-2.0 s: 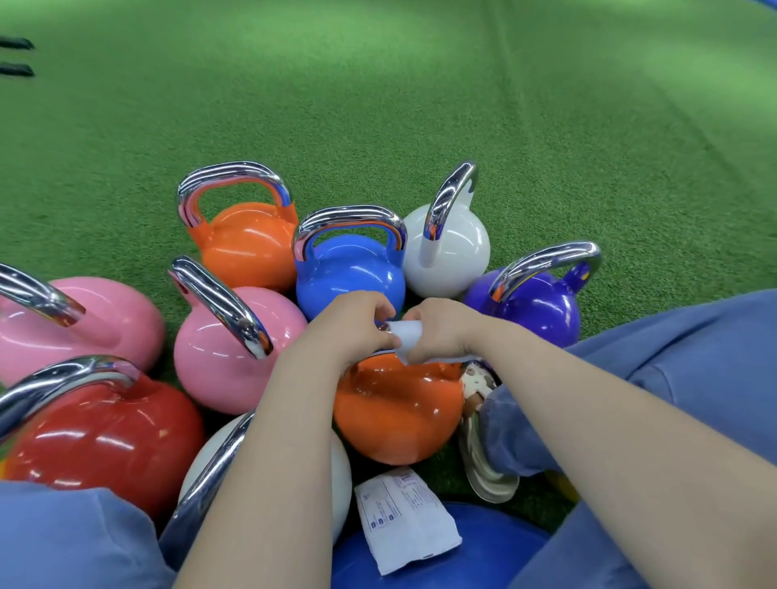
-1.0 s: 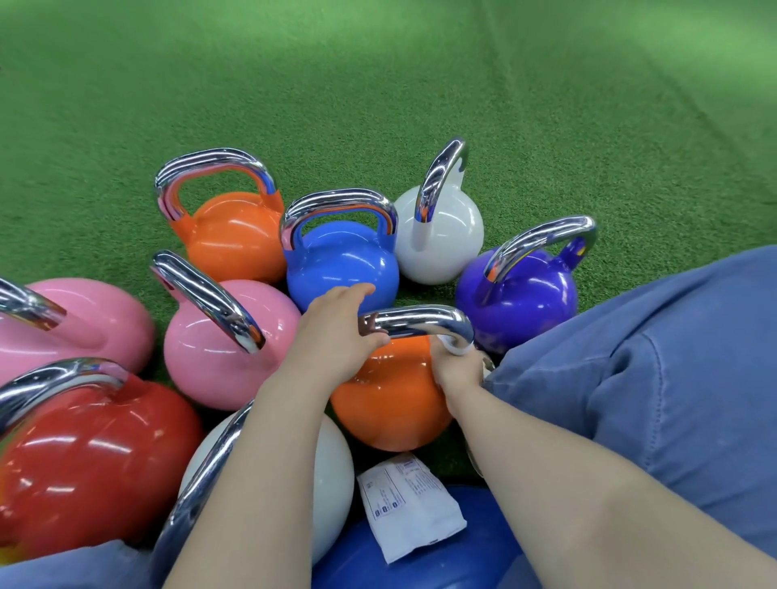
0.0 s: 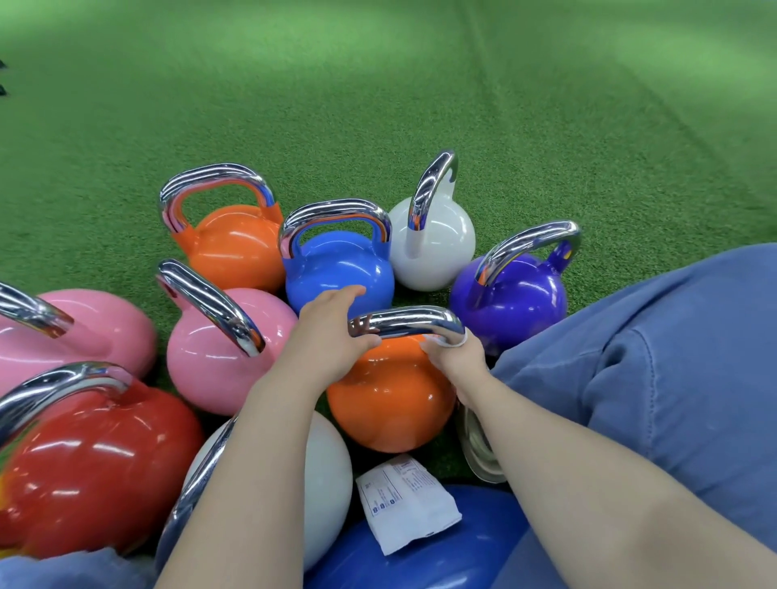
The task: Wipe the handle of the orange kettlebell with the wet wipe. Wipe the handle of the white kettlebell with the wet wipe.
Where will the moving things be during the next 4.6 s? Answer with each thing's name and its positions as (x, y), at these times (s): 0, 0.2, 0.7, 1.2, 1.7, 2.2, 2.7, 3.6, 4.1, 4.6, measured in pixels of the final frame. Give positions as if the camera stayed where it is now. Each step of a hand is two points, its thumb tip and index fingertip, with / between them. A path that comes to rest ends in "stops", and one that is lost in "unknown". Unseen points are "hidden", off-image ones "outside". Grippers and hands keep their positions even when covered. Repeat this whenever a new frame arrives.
white wet wipe: (447, 341) (454, 323) (383, 354) (353, 348) (409, 215) (416, 159) (446, 169) (424, 193) (433, 146) (446, 146)
left hand: (380, 334)/(362, 278) (371, 330)/(352, 273) (294, 314)/(302, 280) (298, 309)/(305, 281) (378, 218)/(362, 213) (387, 150)/(378, 139) (430, 156)/(428, 137) (448, 201)/(442, 195) (445, 150)/(430, 153) (456, 147)/(438, 156)
right hand: (424, 341)/(423, 323) (422, 344)/(425, 325) (315, 359)/(358, 338) (304, 334)/(310, 329) (371, 198)/(369, 219) (410, 147)/(402, 143) (441, 152)/(443, 142) (423, 201)/(423, 211) (432, 143)/(428, 151) (446, 141)/(449, 149)

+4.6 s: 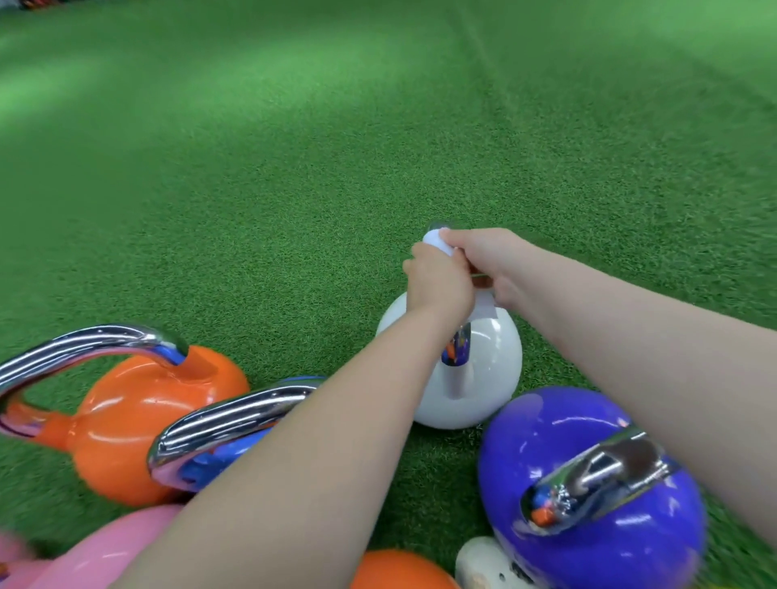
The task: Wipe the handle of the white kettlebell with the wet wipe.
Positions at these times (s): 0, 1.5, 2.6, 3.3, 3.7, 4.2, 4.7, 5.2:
white wet wipe: (437, 242) (412, 364) (415, 369) (420, 393) (417, 372) (417, 381) (417, 346) (444, 301)
left hand: (454, 241)/(429, 250) (429, 373)/(395, 335) (433, 368)/(417, 338) (416, 390)/(400, 374) (448, 354)/(426, 354) unknown
right hand: (437, 234)/(443, 250) (412, 383)/(429, 372) (449, 336)/(432, 330) (448, 345)/(437, 347) unknown

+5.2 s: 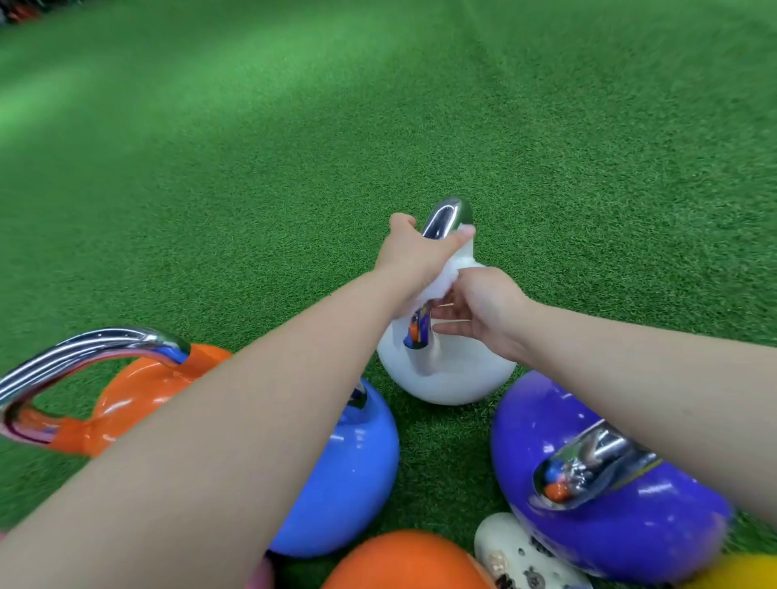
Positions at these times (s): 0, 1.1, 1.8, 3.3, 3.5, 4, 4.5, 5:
white wet wipe: (444, 278) (419, 300) (377, 292) (392, 257) (397, 259) (390, 261) (404, 228) (495, 264)
left hand: (474, 225)/(416, 218) (401, 258)/(416, 274) (410, 282)/(409, 266) (384, 272)/(389, 261) (398, 248)/(389, 251) (388, 259)/(386, 253) (360, 217)/(396, 226) (461, 226)/(453, 252)
right hand: (451, 297)/(428, 292) (478, 258)/(477, 261) (481, 213)/(443, 217) (478, 211)/(448, 216) (476, 212)/(446, 214) (449, 211)/(429, 217) (462, 219)/(439, 232) (473, 207)/(456, 230)

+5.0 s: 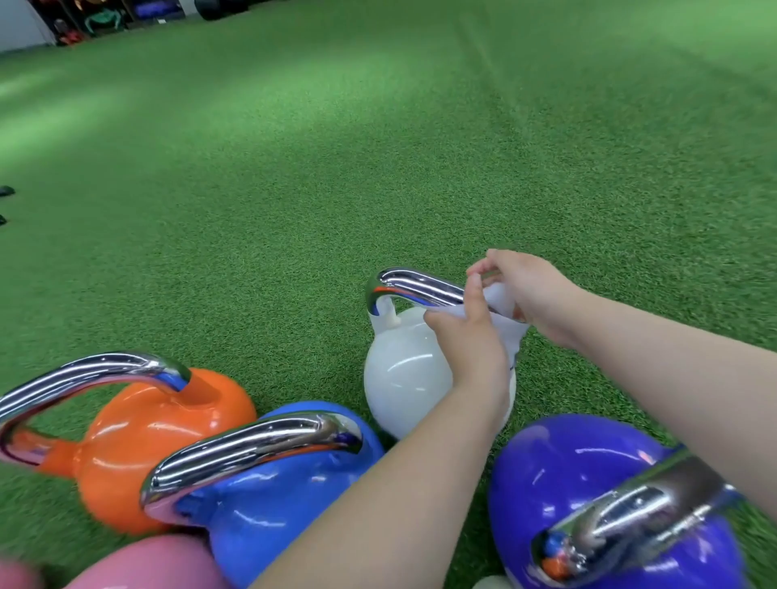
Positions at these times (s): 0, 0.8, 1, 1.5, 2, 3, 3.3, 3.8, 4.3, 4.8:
white wet wipe: (500, 316) (501, 344) (429, 291) (460, 298) (514, 337) (511, 332) (499, 317) (488, 334) (505, 321) (489, 328)
left hand: (468, 276)/(459, 300) (415, 316)/(476, 319) (418, 323)/(426, 309) (453, 282)/(439, 264) (499, 312)/(477, 306) (508, 338)/(487, 303) (519, 374)/(534, 320) (499, 337)/(498, 338) (506, 321)/(521, 345) (441, 315)/(478, 325)
right hand: (480, 258)/(462, 278) (475, 277)/(467, 311) (465, 251)/(443, 279) (470, 235)/(447, 254) (502, 257)/(477, 282) (509, 269)/(489, 300) (516, 287)/(496, 320) (520, 291)/(495, 323) (510, 313)/(498, 329) (485, 325)/(472, 317)

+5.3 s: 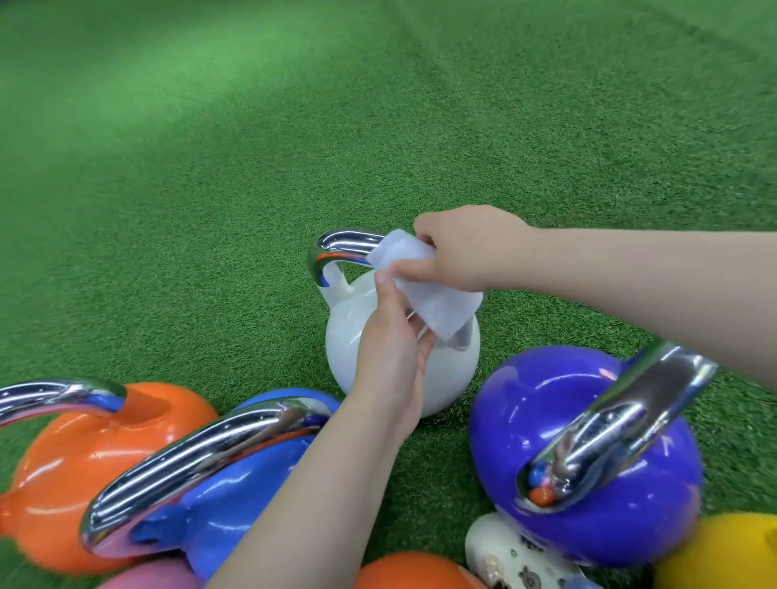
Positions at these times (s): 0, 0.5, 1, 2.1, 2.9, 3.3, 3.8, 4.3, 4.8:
white wet wipe: (425, 285) (430, 276) (456, 301) (458, 284) (469, 339) (462, 338) (459, 330) (473, 334) (475, 321)
left hand: (385, 270)/(437, 267) (397, 298)/(415, 297) (453, 339)/(459, 326) (485, 309)/(429, 275) (463, 404)/(425, 332) (465, 368)/(427, 298) (446, 378)/(414, 332) (494, 379)/(458, 343) (494, 352)/(493, 329)
right hand: (386, 261)/(434, 253) (404, 296)/(401, 281) (428, 327)/(433, 316) (432, 285)/(429, 273) (451, 356)/(470, 324) (457, 354)/(458, 325) (438, 356)/(449, 326) (480, 316)/(476, 313) (472, 315)/(451, 305)

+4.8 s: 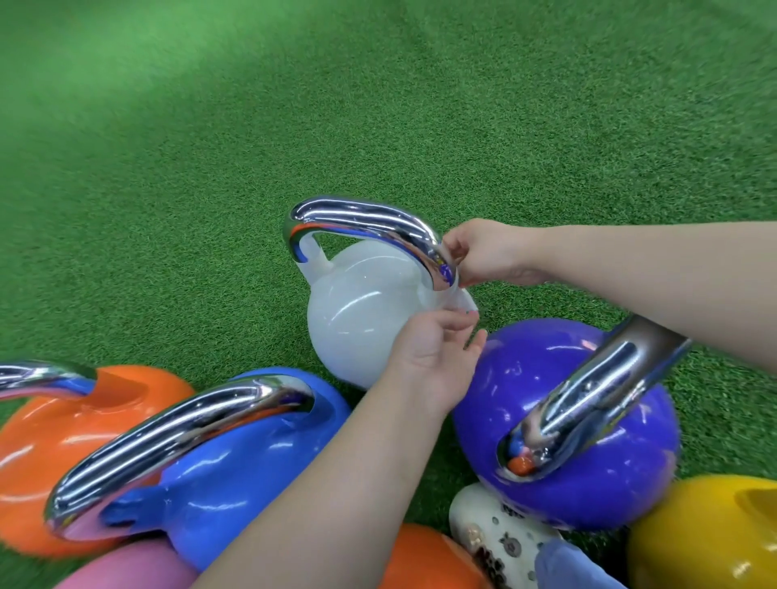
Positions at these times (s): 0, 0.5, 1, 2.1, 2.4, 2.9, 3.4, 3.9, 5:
white wet wipe: (459, 295) (455, 269) (448, 272) (393, 271) (414, 243) (426, 158) (406, 192) (396, 182) (351, 237)
white kettlebell with chrome handle: (382, 301) (382, 301) (382, 301) (389, 308) (395, 304) (404, 294) (397, 291) stops
left hand: (477, 326)/(476, 302) (488, 339)/(486, 277) (446, 324)/(450, 282) (288, 258)/(253, 210) (292, 261)/(315, 219) (341, 299)/(318, 252) (342, 283)/(313, 235) (339, 283)/(310, 238) (305, 229)/(330, 220)
right hand: (456, 289)/(434, 279) (448, 285)/(426, 276) (462, 291)/(435, 276) (364, 251)/(365, 242) (395, 239)/(376, 231) (381, 212)/(358, 212) (415, 224)/(395, 193) (348, 268)/(363, 187) (359, 269)/(352, 279)

